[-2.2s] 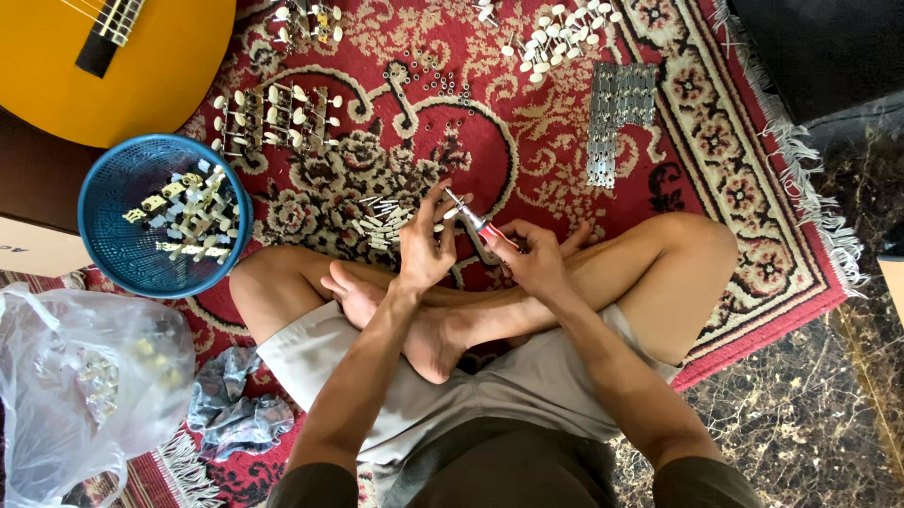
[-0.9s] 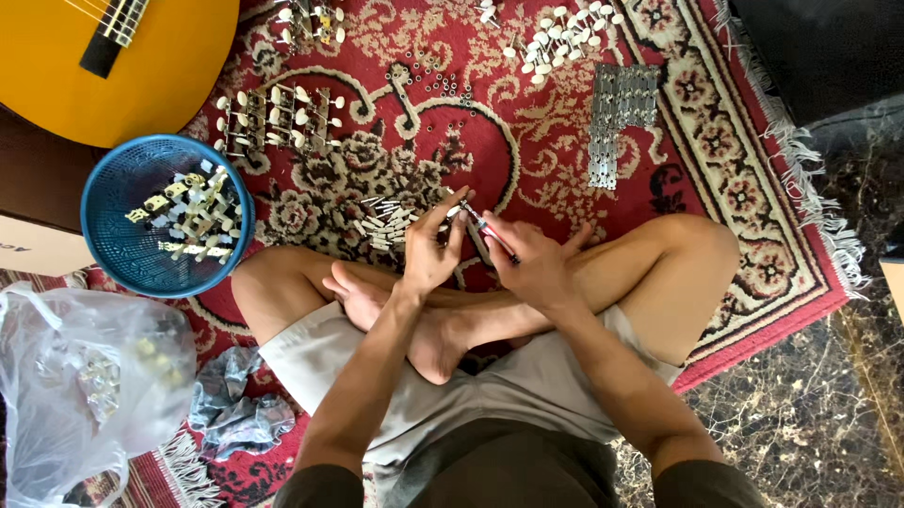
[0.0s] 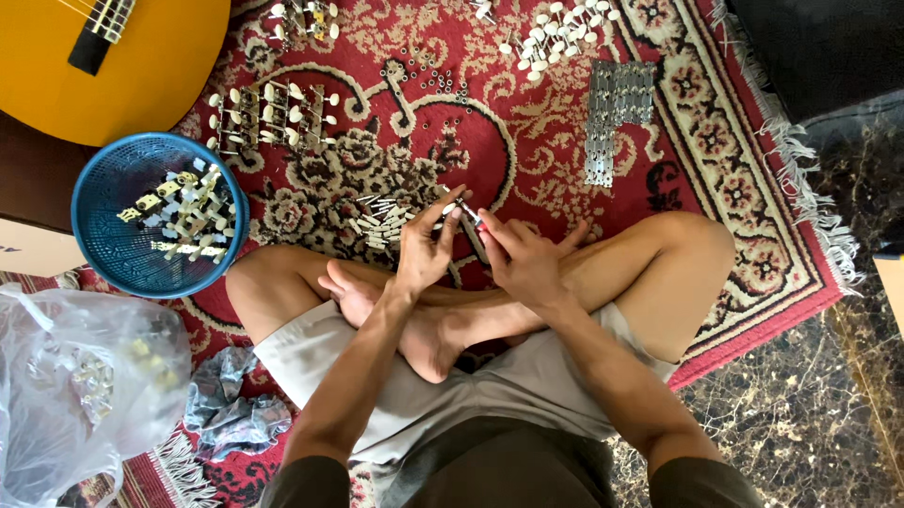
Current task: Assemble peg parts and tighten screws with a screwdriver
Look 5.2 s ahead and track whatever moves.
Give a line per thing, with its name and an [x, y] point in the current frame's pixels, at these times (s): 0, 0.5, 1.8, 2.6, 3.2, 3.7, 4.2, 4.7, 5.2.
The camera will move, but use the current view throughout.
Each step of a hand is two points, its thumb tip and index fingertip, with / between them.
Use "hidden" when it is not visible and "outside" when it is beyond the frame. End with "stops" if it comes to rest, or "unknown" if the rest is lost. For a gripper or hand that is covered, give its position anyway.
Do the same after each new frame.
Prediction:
flag-patterned screwdriver: [482, 226] [475, 225] [535, 201] [507, 222] [504, 223] [506, 221] [518, 209] stops
three-peg guitar tuner assembly: [452, 216] [453, 218] [436, 213] [403, 214] [413, 215] [424, 220] [442, 209] [450, 214] [449, 214]
left hand: [456, 213]/[467, 188] [457, 217]/[469, 193] [427, 202]/[437, 195] [397, 195]/[414, 195] [403, 190]/[418, 195] [409, 186]/[420, 193] [424, 193]/[426, 190] [431, 193]/[437, 207] [429, 194]/[433, 214]
right hand: [486, 233]/[477, 213] [481, 237]/[467, 214] [521, 206]/[531, 194] [508, 231]/[513, 213] [506, 234]/[510, 216] [509, 230]/[513, 214] [441, 233]/[444, 230] [450, 233]/[456, 229] [450, 234]/[455, 230]

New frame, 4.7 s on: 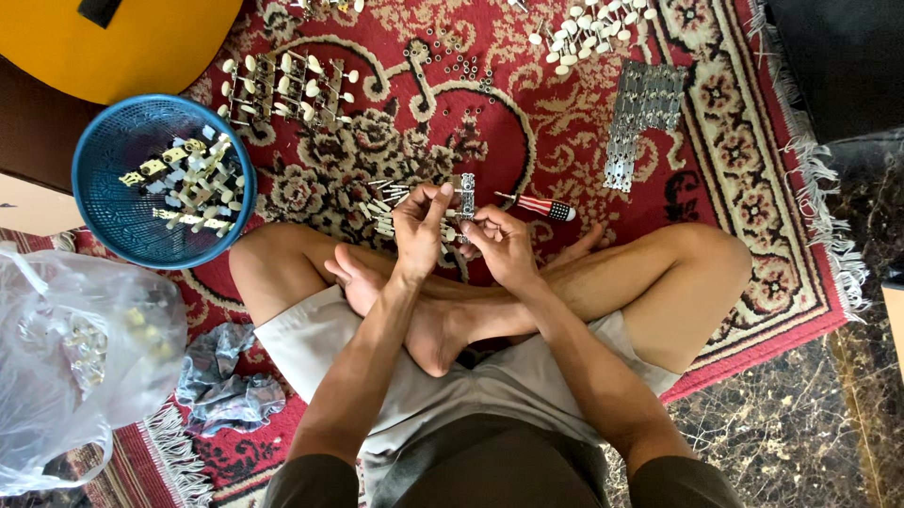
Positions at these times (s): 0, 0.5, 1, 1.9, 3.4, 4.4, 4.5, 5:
three-peg guitar tuner assembly: [466, 207] [464, 208] [484, 208] [473, 214] [442, 157] outside outside outside
left hand: [449, 185]/[455, 200] [446, 186]/[449, 206] [469, 203]/[468, 218] [454, 192]/[458, 206] [426, 179]/[422, 167] [448, 181]/[456, 175] [450, 181]/[456, 177] [456, 185]/[462, 179]
right hand: [464, 227]/[470, 223] [463, 227]/[468, 224] [498, 206]/[516, 174] [470, 230]/[497, 205] [447, 158]/[452, 147] outside outside outside

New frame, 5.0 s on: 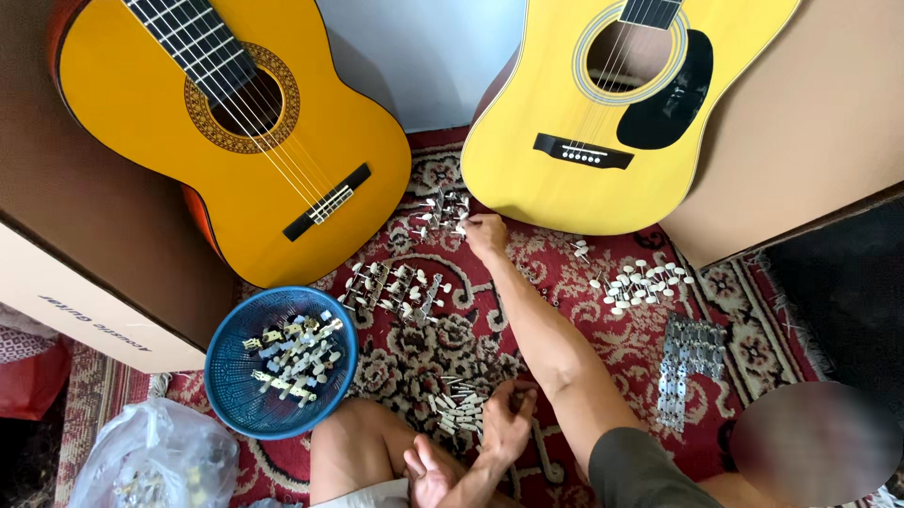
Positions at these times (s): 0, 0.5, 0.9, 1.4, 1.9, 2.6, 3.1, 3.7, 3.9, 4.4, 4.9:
metal tuner base plate: hidden hidden hidden [669, 389] [640, 376] [459, 397] [450, 387] [460, 356] [474, 349] [488, 358] [483, 356]
left hand: [529, 395]/[535, 389] [517, 383]/[528, 393] [496, 383]/[505, 390] [502, 391]/[510, 400] [541, 415]/[546, 412] [448, 373]/[470, 374] [450, 368]/[455, 376] [463, 346]/[473, 356] [480, 348]/[479, 353] [474, 367]/[478, 350] [476, 351]/[479, 352]
right hand: [462, 222]/[462, 220] [601, 289]/[600, 280] [715, 409]/[717, 410] [687, 393]/[682, 390] [640, 389]/[649, 387] [576, 372]/[578, 365] [571, 369]/[572, 367] [632, 339]/[636, 336] [622, 338]/[625, 335] [627, 277]/[627, 267] [621, 276]/[626, 274]

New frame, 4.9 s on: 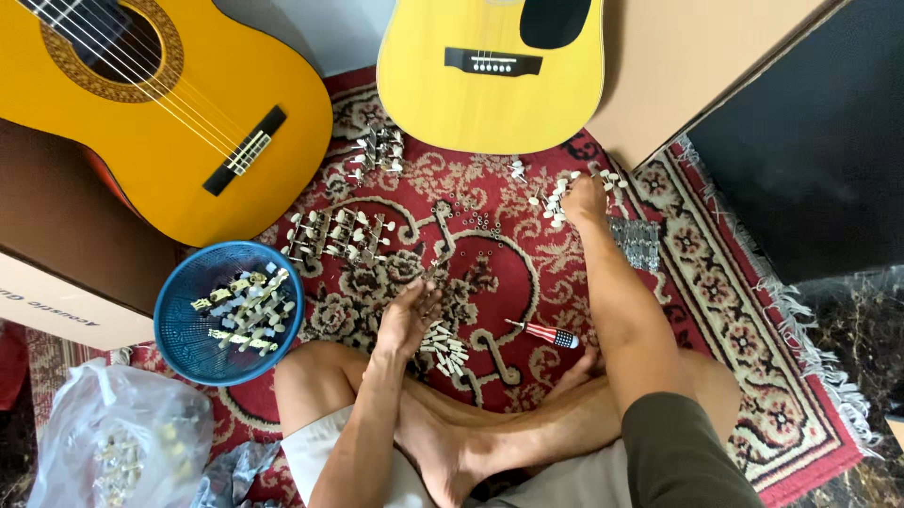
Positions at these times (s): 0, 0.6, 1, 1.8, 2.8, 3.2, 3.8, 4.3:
metal tuner base plate: [428, 286] [422, 288] [468, 315] [481, 322] [479, 329] [482, 330] [409, 302] [358, 316]
tuning peg with white knob: hidden [560, 263] [516, 316] [504, 325] [498, 329] [493, 323] [423, 288] [372, 304]
left hand: [420, 283]/[424, 284] [425, 285]/[424, 278] [465, 309]/[472, 312] [475, 318]/[485, 319] [478, 324]/[483, 327] [482, 324]/[485, 328] [407, 299]/[412, 303] [357, 310]/[363, 320]
right hand: [563, 196]/[568, 193] [561, 267]/[568, 263] [507, 322]/[512, 310] [497, 326]/[500, 322] [496, 331]/[501, 330] [496, 322]/[498, 339] [502, 307]/[503, 302] [409, 305]/[409, 306]

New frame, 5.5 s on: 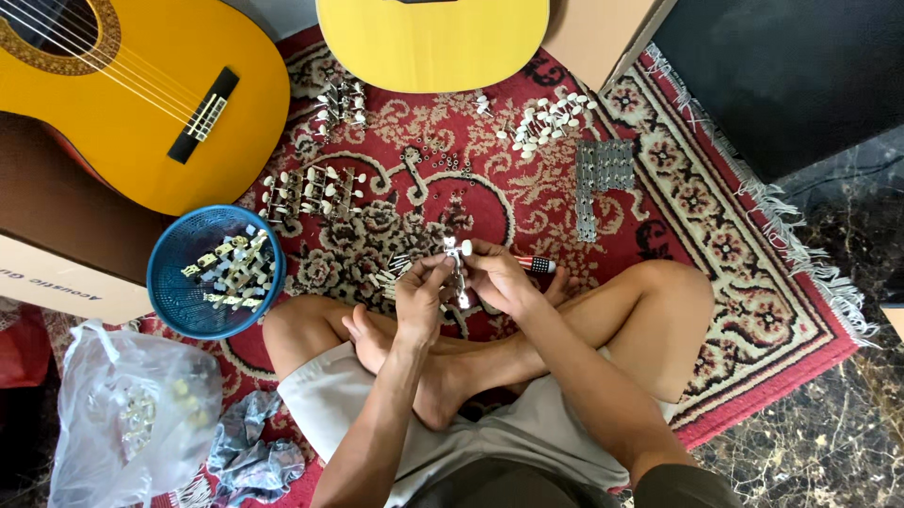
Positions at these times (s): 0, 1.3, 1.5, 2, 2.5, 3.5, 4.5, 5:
metal tuner base plate: [458, 274] [439, 273] [434, 266] [425, 250] [419, 254] [435, 250] [443, 260] [447, 268]
tuning peg with white knob: [465, 248] [451, 247] [439, 239] [431, 230] [421, 228] [443, 236] [452, 243] [456, 245]
white tuner string post: [445, 258] [428, 254] [418, 248] [413, 239] [404, 241] hidden hidden hidden
left hand: [453, 257]/[450, 254] [436, 255]/[437, 257] [429, 253]/[431, 255] [427, 241]/[430, 242] [414, 242]/[416, 245] [427, 247]/[427, 249] [439, 257]/[436, 257] [446, 254]/[443, 259]
right hand: [461, 250]/[462, 250] [459, 253]/[455, 240] [477, 186]/[477, 180] [462, 163]/[463, 158] [467, 230]/[470, 224] [436, 248]/[436, 241] [443, 253]/[447, 249] [445, 252]/[450, 254]

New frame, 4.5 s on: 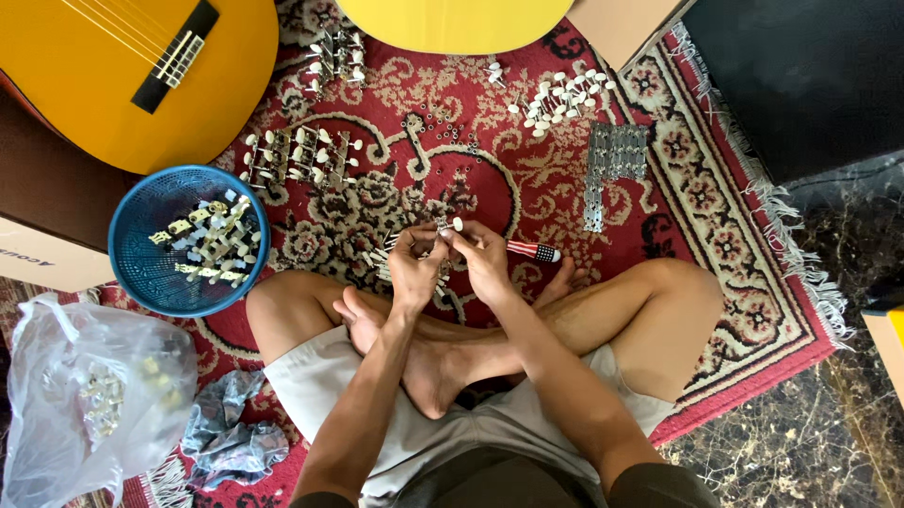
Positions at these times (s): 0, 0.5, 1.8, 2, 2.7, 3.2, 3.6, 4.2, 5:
right hand: [443, 233]/[448, 229] [446, 232]/[451, 234] [469, 217]/[472, 214] [467, 217]/[471, 212] [449, 234]/[447, 229] [450, 234]/[451, 230] [449, 235]/[453, 236] stops

